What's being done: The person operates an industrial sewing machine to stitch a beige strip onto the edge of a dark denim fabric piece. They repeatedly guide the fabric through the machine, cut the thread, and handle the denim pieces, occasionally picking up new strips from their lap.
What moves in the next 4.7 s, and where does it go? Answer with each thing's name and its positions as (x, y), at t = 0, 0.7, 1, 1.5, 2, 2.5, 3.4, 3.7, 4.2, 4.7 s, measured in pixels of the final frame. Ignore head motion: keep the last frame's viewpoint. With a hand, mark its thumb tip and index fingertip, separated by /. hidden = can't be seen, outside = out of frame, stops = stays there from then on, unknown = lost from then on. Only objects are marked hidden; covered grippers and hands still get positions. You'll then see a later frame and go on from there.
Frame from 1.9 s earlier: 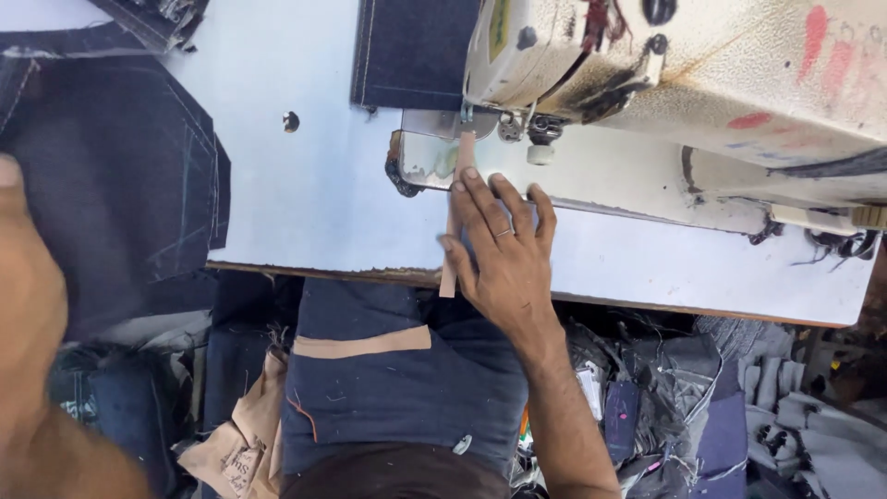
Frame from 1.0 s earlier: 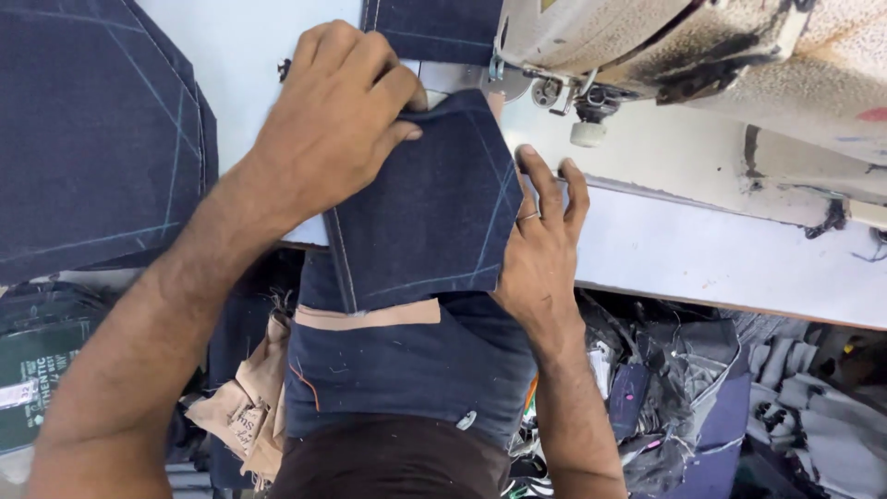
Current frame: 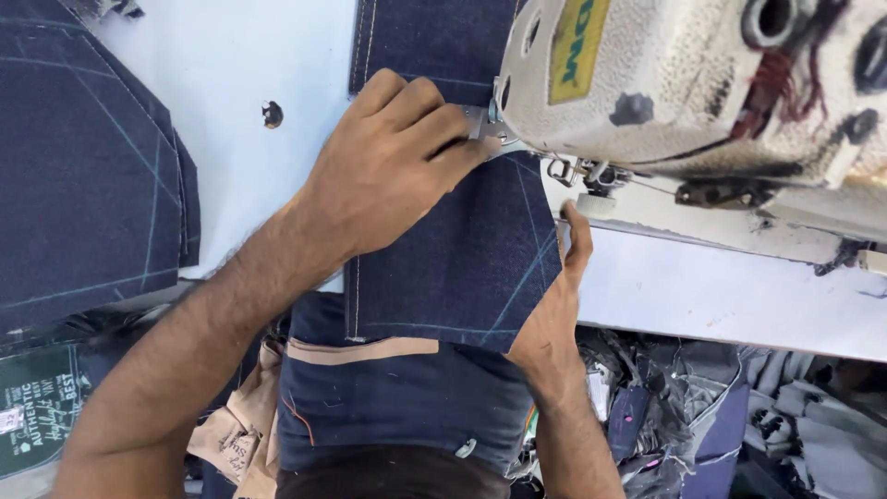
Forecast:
dark denim pocket piece: (446, 247) (444, 233) (451, 243) (439, 229) (445, 204) (444, 183) (444, 195) (441, 199) (436, 188) (437, 187)
left hand: (469, 161)/(485, 138) (470, 144)/(465, 111) (470, 176)/(484, 150) (472, 221)/(478, 159) (473, 203)/(479, 143) (472, 186)/(485, 141) (426, 283)/(438, 263) (422, 283)/(438, 270) (426, 264)/(424, 254) (426, 261)/(424, 252)
right hand: (454, 276)/(473, 214) (449, 275)/(471, 209) (444, 286)/(473, 218) (494, 250)/(519, 198) (482, 219)/(492, 167) (490, 205)/(504, 154) (495, 266)/(494, 253) (497, 296)/(512, 286) (434, 303)/(446, 279) (433, 294)/(445, 273)

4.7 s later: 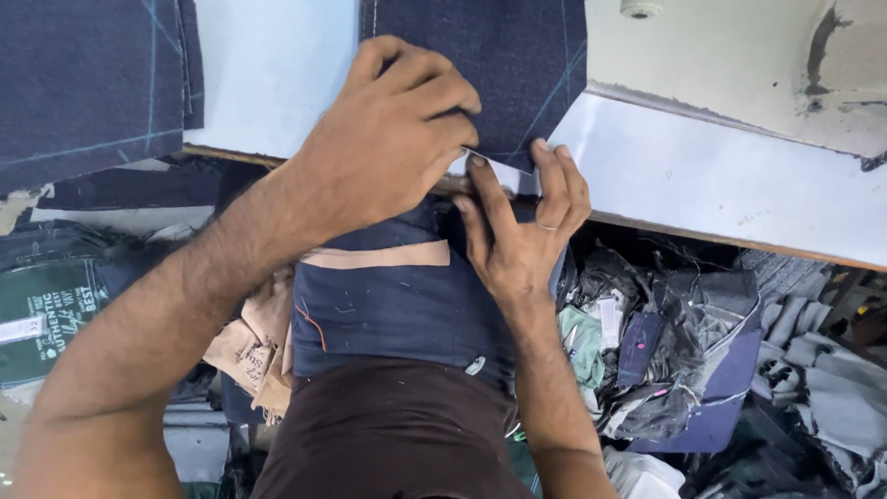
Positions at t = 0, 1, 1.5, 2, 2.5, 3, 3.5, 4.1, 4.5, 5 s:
dark denim pocket piece: (478, 55) (472, 41) (466, 12) outside outside outside outside stops
beige fabric strip: hidden hidden hidden hidden hidden hidden (409, 262) (380, 258) (376, 259) (368, 271)
left hand: (462, 142)/(459, 135) (449, 168)/(457, 151) (449, 164)/(458, 145) (469, 102)/(477, 82) outside outside (384, 284)/(390, 257) (349, 272)/(358, 252) (341, 274)/(349, 256) (345, 279)/(333, 261)
right hand: (463, 196)/(478, 166) (454, 213)/(480, 175) (466, 197)/(491, 153) (475, 148)/(504, 99) (490, 62)/outside (509, 35)/outside (434, 267)/(434, 250) (404, 268)/(402, 250) (400, 268)/(404, 260) (409, 273)/(403, 263)

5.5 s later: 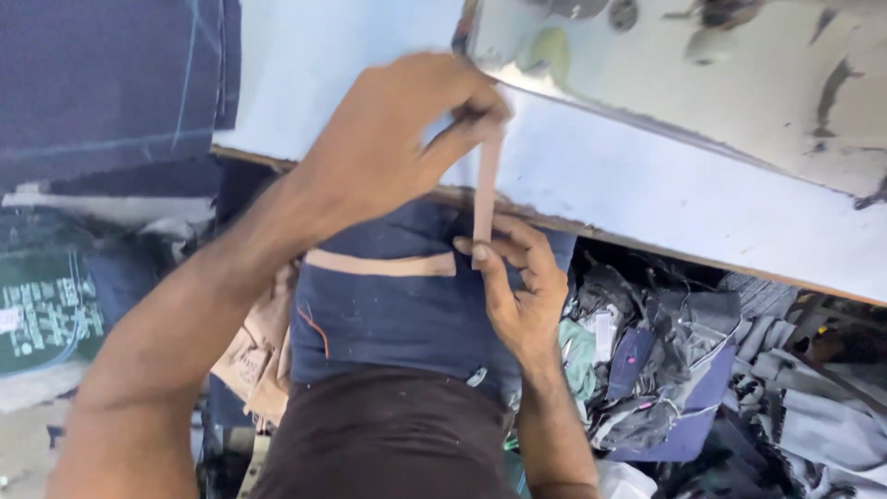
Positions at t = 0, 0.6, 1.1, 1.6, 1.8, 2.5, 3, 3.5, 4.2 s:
dark denim pocket piece: (97, 76) (97, 76) (97, 76) (97, 76) (106, 50) (474, 139) (472, 156) (532, 151) (502, 172)
beige fabric strip: (486, 191) (520, 128) (521, 116) (511, 130) (509, 135) hidden hidden hidden (567, 57)
left hand: (488, 129)/(494, 109) (551, 49)/(550, 27) (512, 30)/(523, 10) outside outside (384, 53)/outside (507, 78)/(530, 17) (583, 50)/(587, 30) (546, 47)/(562, 36)
right hand: (482, 247)/(495, 220) (514, 138)/(535, 83) (513, 150)/(527, 98) (503, 161)/(516, 111) (503, 162)/(517, 113) (517, 200)/(561, 135) (514, 193)/(548, 134) (510, 211)/(548, 135) (501, 207)/(543, 135)

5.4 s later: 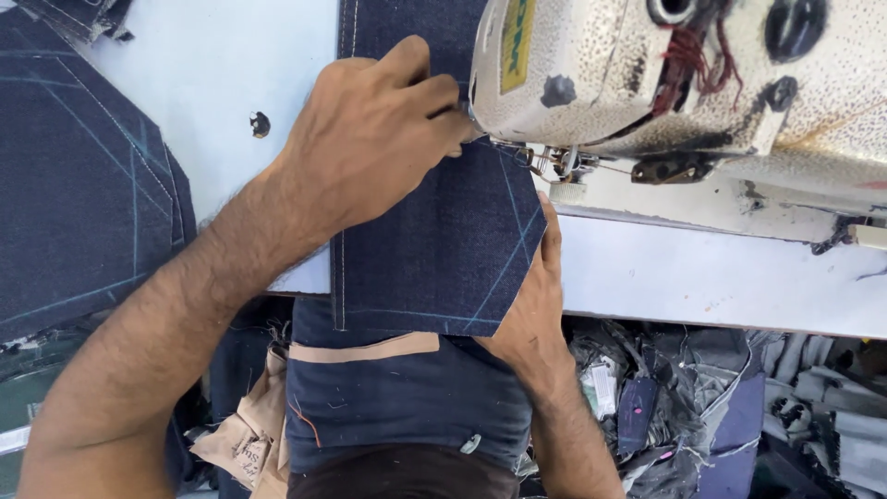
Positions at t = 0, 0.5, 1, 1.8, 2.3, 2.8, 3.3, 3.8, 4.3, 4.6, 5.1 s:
dark denim pocket piece: (437, 233) (437, 231) (433, 217) (433, 189) (439, 178) (429, 192) (422, 165) (421, 115) (443, 67) (434, 96) hidden
left hand: (453, 135)/(465, 120) (449, 150)/(450, 111) (458, 213)/(467, 151) (461, 194)/(470, 138) (438, 254)/(452, 212) (414, 287)/(431, 266) (418, 281)/(430, 260) (432, 200)/(440, 180) (430, 109)/(430, 87) (433, 112)/(435, 86) (318, 386)/(321, 365)
right hand: (431, 281)/(461, 210) (432, 284)/(459, 211) (535, 255)/(559, 202) (468, 204)/(481, 154) (485, 286)/(480, 263) (462, 297)/(459, 276) (445, 300)/(454, 267) (454, 226)/(468, 194) (460, 150)/(477, 118) (472, 154)/(487, 111) (381, 375)/(375, 362)

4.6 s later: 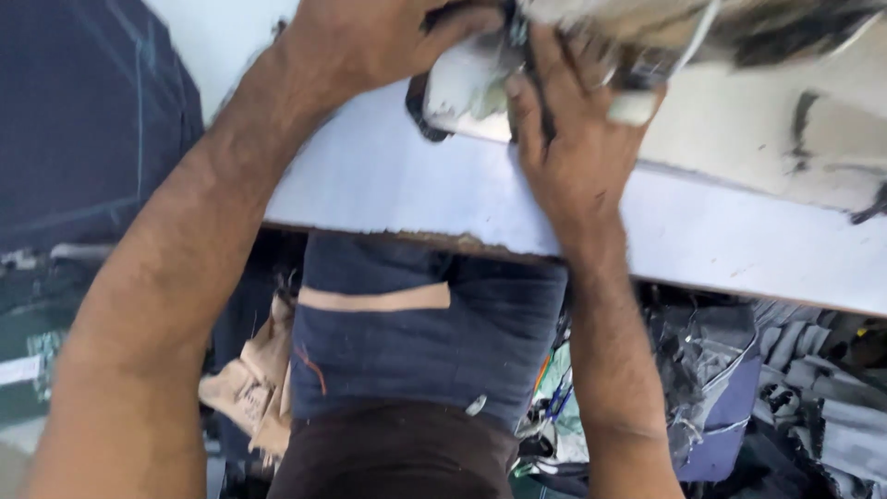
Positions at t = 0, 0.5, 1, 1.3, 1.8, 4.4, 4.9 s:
dark denim pocket piece: (485, 11) hidden hidden hidden hidden outside outside
dark denim pocket piece: (76, 111) (76, 111) (76, 111) (76, 111) (76, 111) (10, 75) (417, 160)
beige fabric strip: hidden (362, 307) (359, 297) (360, 297) (362, 306) (500, 148) (507, 140)
left hand: (481, 31)/(485, 0) (336, 322)/(340, 302) (329, 313)/(338, 299) (333, 309)/(339, 296) (333, 319)/(341, 307) outside (387, 132)/(347, 30)
right hand: (519, 84)/(540, 35) (399, 316)/(394, 303) (382, 300)/(381, 288) (384, 298)/(383, 288) (384, 303)/(383, 295) (490, 164)/(516, 104) (508, 177)/(514, 121)

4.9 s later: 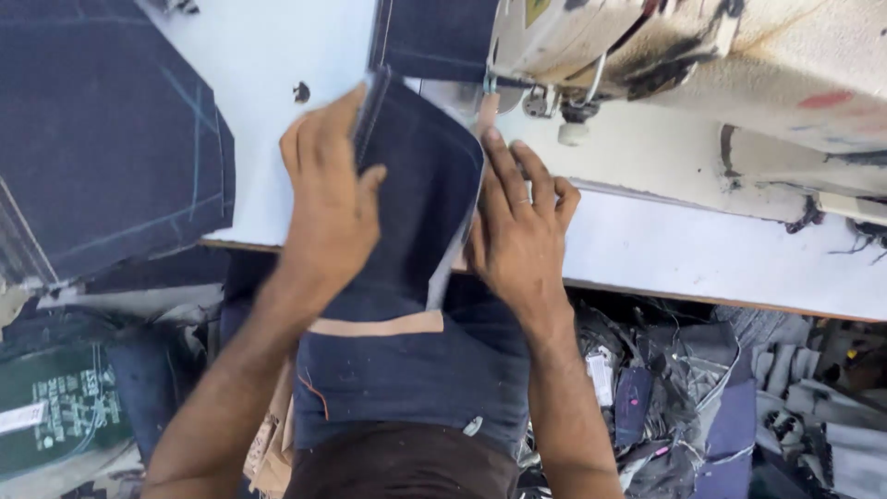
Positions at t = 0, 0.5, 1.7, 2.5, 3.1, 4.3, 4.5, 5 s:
dark denim pocket piece: (409, 194) (425, 239) (463, 225) (461, 237) (458, 229) (460, 205) (460, 194) (457, 188)
beige fabric strip: (480, 173) (495, 121) (493, 132) hidden hidden hidden hidden hidden
left hand: (382, 161)/(353, 88) (453, 157)/(455, 132) (477, 122)/(478, 115) (473, 166)/(489, 160) (466, 130)/(482, 117) (468, 186)/(480, 137) (470, 179)/(481, 130) (470, 167)/(481, 123)
right hand: (482, 202)/(484, 159) (471, 223)/(485, 176) (469, 252)/(487, 207) (451, 253)/(472, 202) (477, 250)/(483, 222) (514, 189)/(531, 145) (485, 191)/(495, 150) (485, 182)/(497, 141)

